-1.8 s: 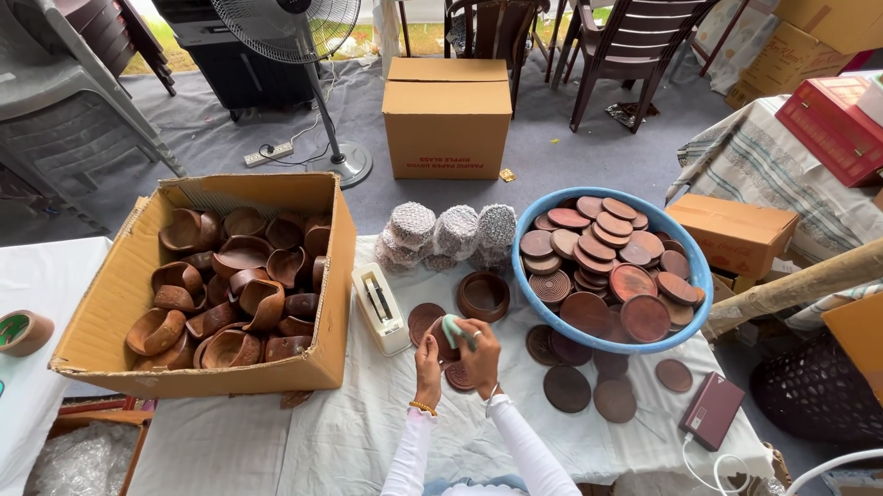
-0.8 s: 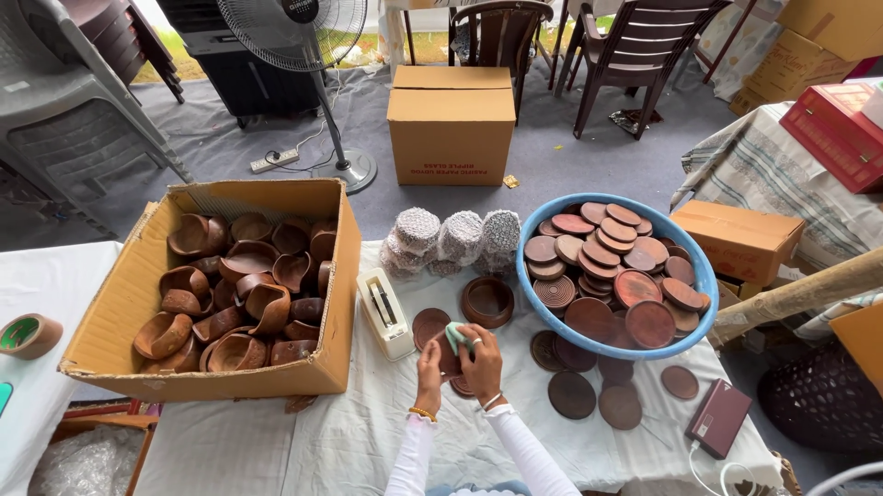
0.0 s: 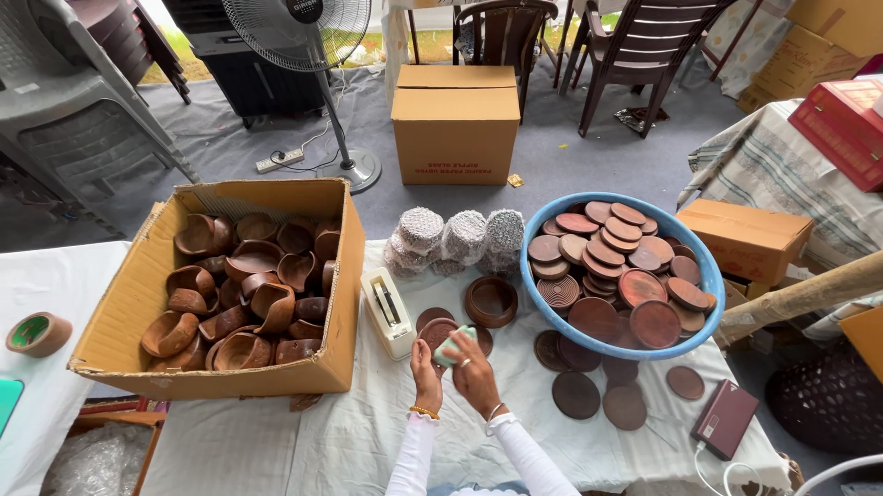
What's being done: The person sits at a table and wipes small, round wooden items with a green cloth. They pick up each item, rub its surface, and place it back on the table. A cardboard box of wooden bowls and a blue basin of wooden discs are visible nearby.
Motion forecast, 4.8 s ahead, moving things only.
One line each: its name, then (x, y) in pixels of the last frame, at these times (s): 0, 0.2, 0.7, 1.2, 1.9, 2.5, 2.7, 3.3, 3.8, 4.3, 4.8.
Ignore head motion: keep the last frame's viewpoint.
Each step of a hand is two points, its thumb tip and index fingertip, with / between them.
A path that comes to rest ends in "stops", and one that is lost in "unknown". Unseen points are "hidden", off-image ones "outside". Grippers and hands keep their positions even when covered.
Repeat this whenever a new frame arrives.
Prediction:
round wooden coaster: (439, 339) (445, 345) (453, 360) (449, 360) (446, 344) (447, 344) (451, 366) (455, 371) (438, 334) (456, 365) (438, 337)
left hand: (421, 339)/(427, 328) (432, 344)/(434, 333) (449, 354)/(449, 335) (448, 355)/(444, 344) (438, 329)/(441, 330) (438, 333)/(439, 329) (451, 350)/(453, 341) (448, 350)/(449, 343) (426, 332)/(425, 327) (457, 356)/(456, 341) (438, 332)/(437, 327)
right hand: (456, 359)/(446, 345) (467, 345)/(467, 325) (461, 339)/(457, 330) (465, 352)/(462, 331) (465, 342)/(459, 325) (468, 347)/(463, 328) (467, 350)/(453, 341) (468, 350)/(454, 338) (449, 358)/(454, 332) (463, 326)/(446, 340) (458, 346)/(455, 328)

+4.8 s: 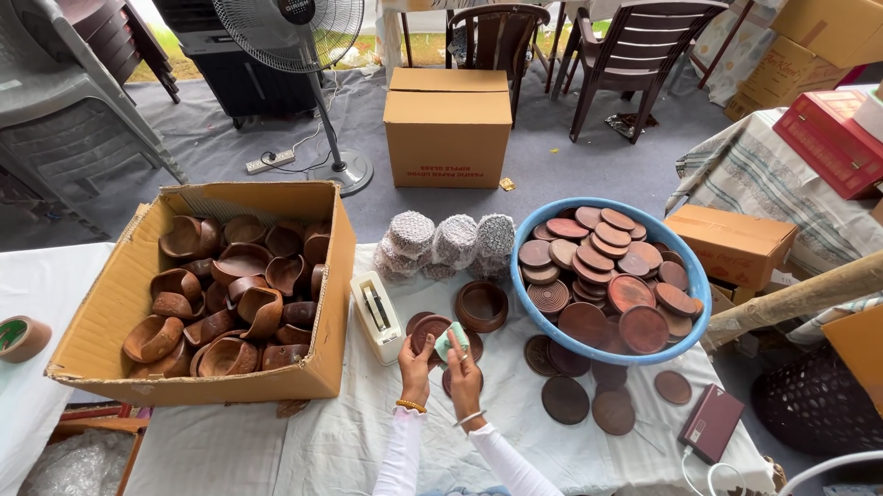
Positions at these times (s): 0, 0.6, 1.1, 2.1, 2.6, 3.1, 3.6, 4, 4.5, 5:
round wooden coaster: (432, 339) (432, 348) (433, 357) (437, 348) (448, 372) (427, 336) (444, 335) (434, 334) (443, 338) (440, 339)
left hand: (432, 334)/(430, 328) (416, 330)/(429, 328) (421, 334)/(430, 334) (433, 339)/(437, 333) (446, 355)/(450, 342) (414, 330)/(420, 325) (420, 331)/(433, 323) (417, 328)/(425, 319) (426, 328)/(435, 320) (425, 327)/(435, 320)
right hand: (452, 348)/(449, 330) (448, 337)/(435, 328) (457, 337)/(444, 329) (457, 331)/(437, 328) (468, 330)/(447, 341) (453, 345)/(449, 334) (450, 359)/(439, 342) (453, 361)/(443, 340) (458, 346)/(452, 326) (453, 346)/(446, 327)

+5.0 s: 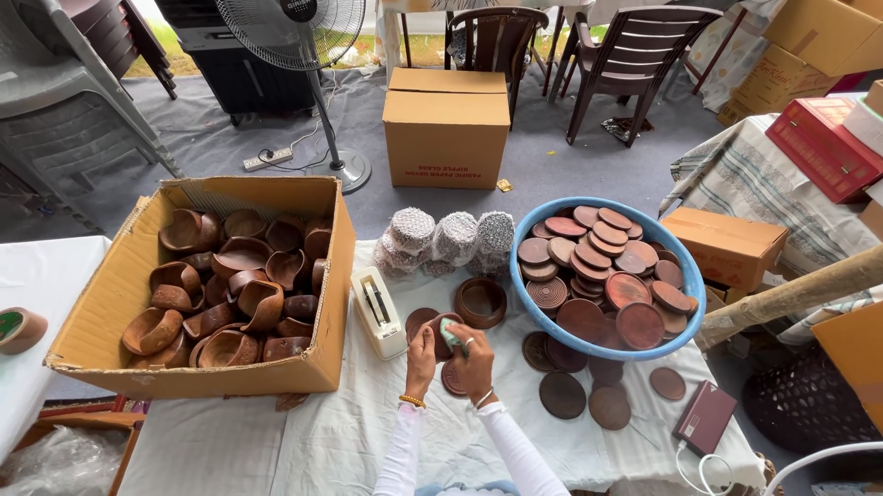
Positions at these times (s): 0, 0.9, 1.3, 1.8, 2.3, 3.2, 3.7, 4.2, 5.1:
green cloth: (451, 332) (466, 342) (451, 336) (446, 340) (445, 351) (470, 337) (468, 340) (469, 352) (455, 348)
round wooden coaster: (441, 336) (438, 336) (446, 332) (455, 343) (446, 337) (455, 353) (455, 348) (453, 335) (443, 363)
left hand: (427, 324)/(436, 318) (428, 331)/(424, 318) (432, 333)/(448, 328) (436, 339)/(452, 340) (428, 334)/(445, 335) (461, 364)/(460, 338) (455, 364)/(455, 342) (449, 339)/(450, 334) (447, 363)/(444, 347)
right hand: (455, 343)/(449, 323) (466, 332)/(469, 325) (451, 341)/(448, 321) (451, 348)/(443, 327) (449, 355)/(443, 333) (466, 333)/(465, 320) (465, 333)/(460, 325) (472, 343)/(462, 341) (447, 346)/(442, 334)

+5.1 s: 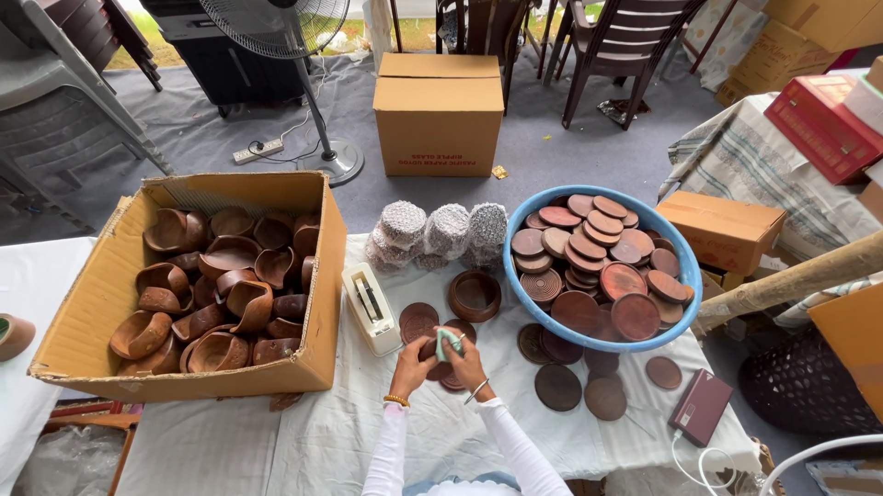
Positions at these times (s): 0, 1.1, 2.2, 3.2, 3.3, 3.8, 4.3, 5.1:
green cloth: (447, 343) (481, 375) (482, 374) hidden hidden hidden (488, 338) (488, 338)
round wooden coaster: (436, 357) (466, 293) (467, 289) (467, 289) (467, 289) (469, 294) (475, 293) (471, 359)
round wooden coaster: (459, 333) (459, 333) (452, 331) (409, 349) (411, 358) stops
left hand: (440, 357)/(437, 341) (468, 305)/(472, 290) (474, 338)/(473, 310) (421, 372)/(415, 343) (416, 373)/(411, 345) (419, 386)/(415, 358) (431, 383)/(425, 354) (421, 384)/(417, 356)
right hand: (440, 341)/(434, 329) (482, 361)/(468, 363) (485, 360)/(472, 360) (462, 313)/(476, 297) (463, 296)/(469, 285) (465, 305)/(476, 297) (486, 292)/(489, 289) (486, 354)/(485, 356)

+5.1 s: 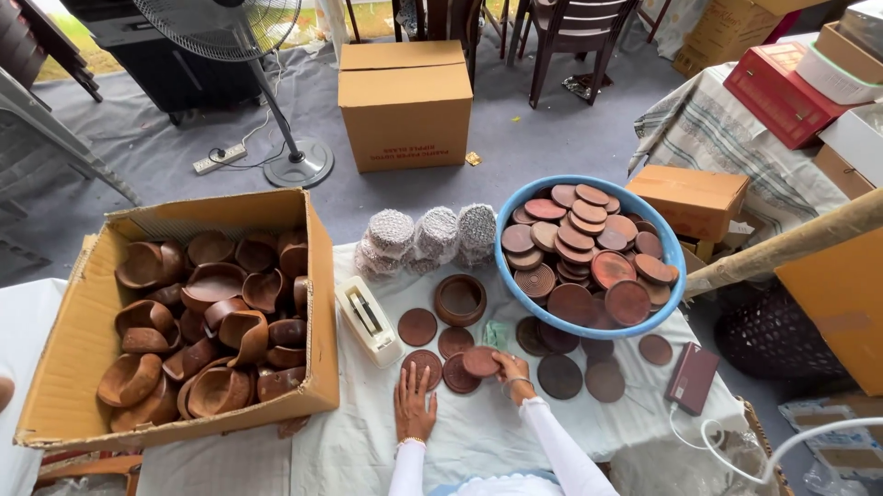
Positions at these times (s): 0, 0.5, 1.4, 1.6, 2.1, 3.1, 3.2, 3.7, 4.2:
green cloth: (497, 333) (497, 333) (505, 349) (500, 340) (450, 353) (473, 342) (462, 340) (484, 346) (472, 328)
round wooden coaster: (481, 361) (460, 326) (525, 423) stops
round wooden coaster: (421, 369) (421, 369) (414, 364) (411, 365) (434, 364) (452, 359) (457, 352) (456, 361) (461, 349)
left hand: (434, 391)/(426, 364) (434, 389)/(427, 362) (415, 373)/(406, 361) (409, 373)/(401, 364) (430, 362)/(432, 352) (451, 363)/(450, 354) (454, 362)/(453, 353) (452, 365)/(453, 360) (455, 361)/(455, 353)
right hand: (492, 351)/(492, 353) (468, 324)/(479, 306) (492, 373)/(492, 339) (498, 347)/(498, 332) (438, 378)/(426, 353) (452, 341)/(453, 345) (468, 325)/(464, 333) (450, 359)/(450, 352) (482, 316)/(468, 328)

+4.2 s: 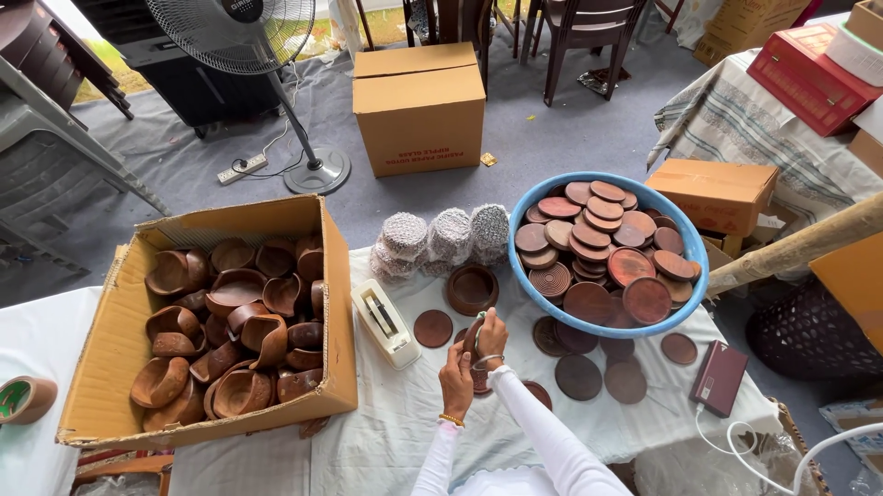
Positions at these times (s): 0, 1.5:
round wooden coaster: (472, 339) (446, 329)
left hand: (466, 351)/(466, 343) (458, 343)/(453, 331)
right hand: (493, 307)/(480, 320) (447, 303)/(448, 305)

